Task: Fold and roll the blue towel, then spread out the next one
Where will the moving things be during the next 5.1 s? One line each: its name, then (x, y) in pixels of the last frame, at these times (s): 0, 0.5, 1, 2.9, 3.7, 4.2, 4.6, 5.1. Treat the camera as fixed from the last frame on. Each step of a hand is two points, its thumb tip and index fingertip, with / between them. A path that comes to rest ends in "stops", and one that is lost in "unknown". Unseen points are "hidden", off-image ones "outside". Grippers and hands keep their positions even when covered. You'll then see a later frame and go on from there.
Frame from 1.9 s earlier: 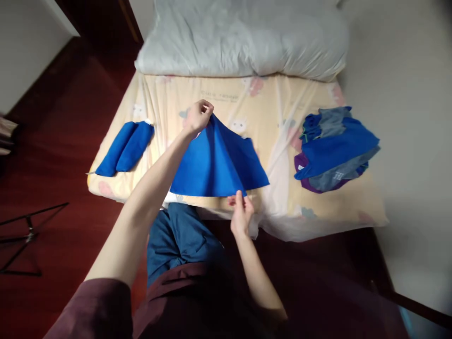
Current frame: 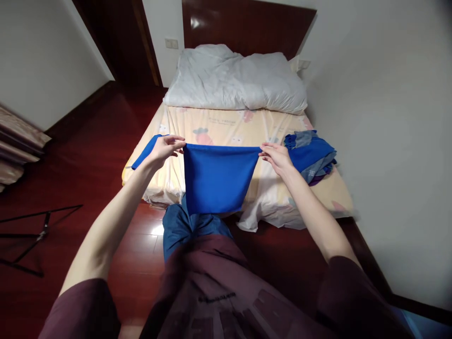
blue square towel: (218, 178) (225, 135) (218, 166) (217, 170) (216, 173) (216, 173) (217, 168) (217, 167)
right hand: (257, 144)/(263, 145) (260, 143)/(262, 143) (236, 184)/(239, 187) unknown

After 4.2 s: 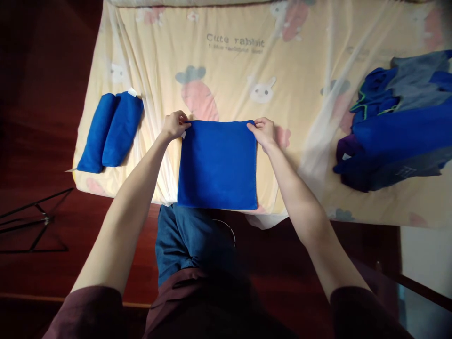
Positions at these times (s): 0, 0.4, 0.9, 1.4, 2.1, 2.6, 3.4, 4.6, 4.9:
left hand: (188, 126)/(186, 120) (191, 111)/(189, 109) (212, 132)/(204, 118) (205, 181)/(202, 163) (176, 232)/(176, 218) (172, 232)/(175, 221) (180, 197)/(187, 188) (178, 185)/(178, 185) (178, 185)/(178, 185)
right hand: (246, 122)/(250, 123) (255, 109)/(254, 113) (235, 134)/(239, 120) (225, 176)/(227, 158) (258, 219)/(253, 205) (256, 216)/(253, 203) (252, 204)/(246, 192) (258, 192)/(256, 191) (258, 191)/(256, 191)

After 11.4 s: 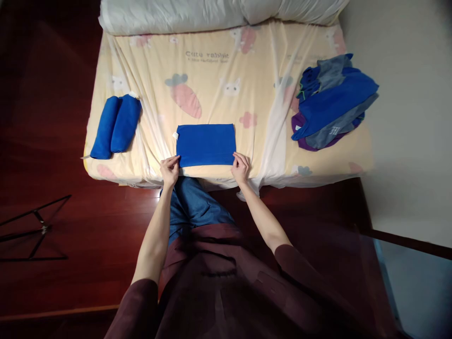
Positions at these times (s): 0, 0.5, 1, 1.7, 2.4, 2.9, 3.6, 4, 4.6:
left hand: (177, 160)/(180, 157) (185, 166)/(181, 155) (179, 161)/(180, 158) (174, 159)/(174, 159) (175, 159)/(173, 159) (175, 159)/(174, 159) (177, 159)/(173, 158) (177, 160)/(179, 162) (185, 166)/(181, 156)

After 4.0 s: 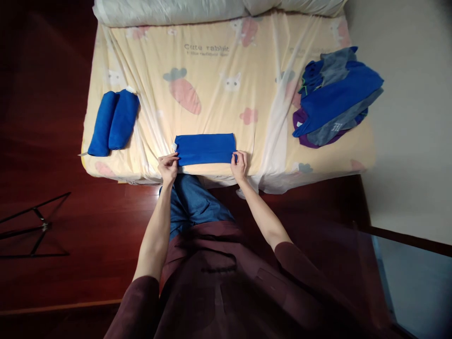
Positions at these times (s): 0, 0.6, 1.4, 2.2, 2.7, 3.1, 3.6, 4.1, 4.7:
blue square towel: (206, 150) (205, 149) (204, 152) (204, 158) (204, 158) (204, 158) (205, 159) (204, 157) (204, 155)
left hand: (176, 157)/(178, 159) (185, 164)/(180, 153) (174, 155)/(173, 154) (173, 154)/(172, 158) (173, 155)/(171, 154) (174, 156)/(170, 154) (173, 162)/(175, 160) (188, 161)/(189, 167) (176, 155)/(175, 161)

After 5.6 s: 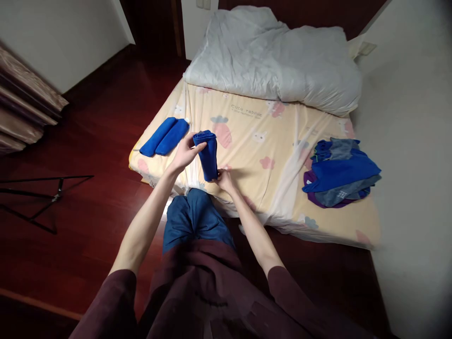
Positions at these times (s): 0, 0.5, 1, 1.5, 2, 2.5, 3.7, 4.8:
blue square towel: (208, 155) (186, 138) (182, 140) (178, 132) stops
blue towel: (343, 172) (343, 172) (343, 172) (343, 172) (343, 172) (345, 171) (250, 195) (230, 190)
left hand: (207, 143)/(204, 139) (179, 125)/(178, 119) (174, 127)/(172, 121) (185, 179)/(185, 170) (225, 232)/(229, 235) (231, 232)/(234, 234) (220, 226)/(218, 218) (178, 204)/(179, 208)
right hand: (213, 179)/(213, 175) (183, 159)/(184, 156) (180, 161)/(181, 159) (211, 173)/(219, 162) (278, 206)/(281, 204) (302, 188)/(307, 184) (212, 227)/(208, 228) (327, 180)/(327, 176)

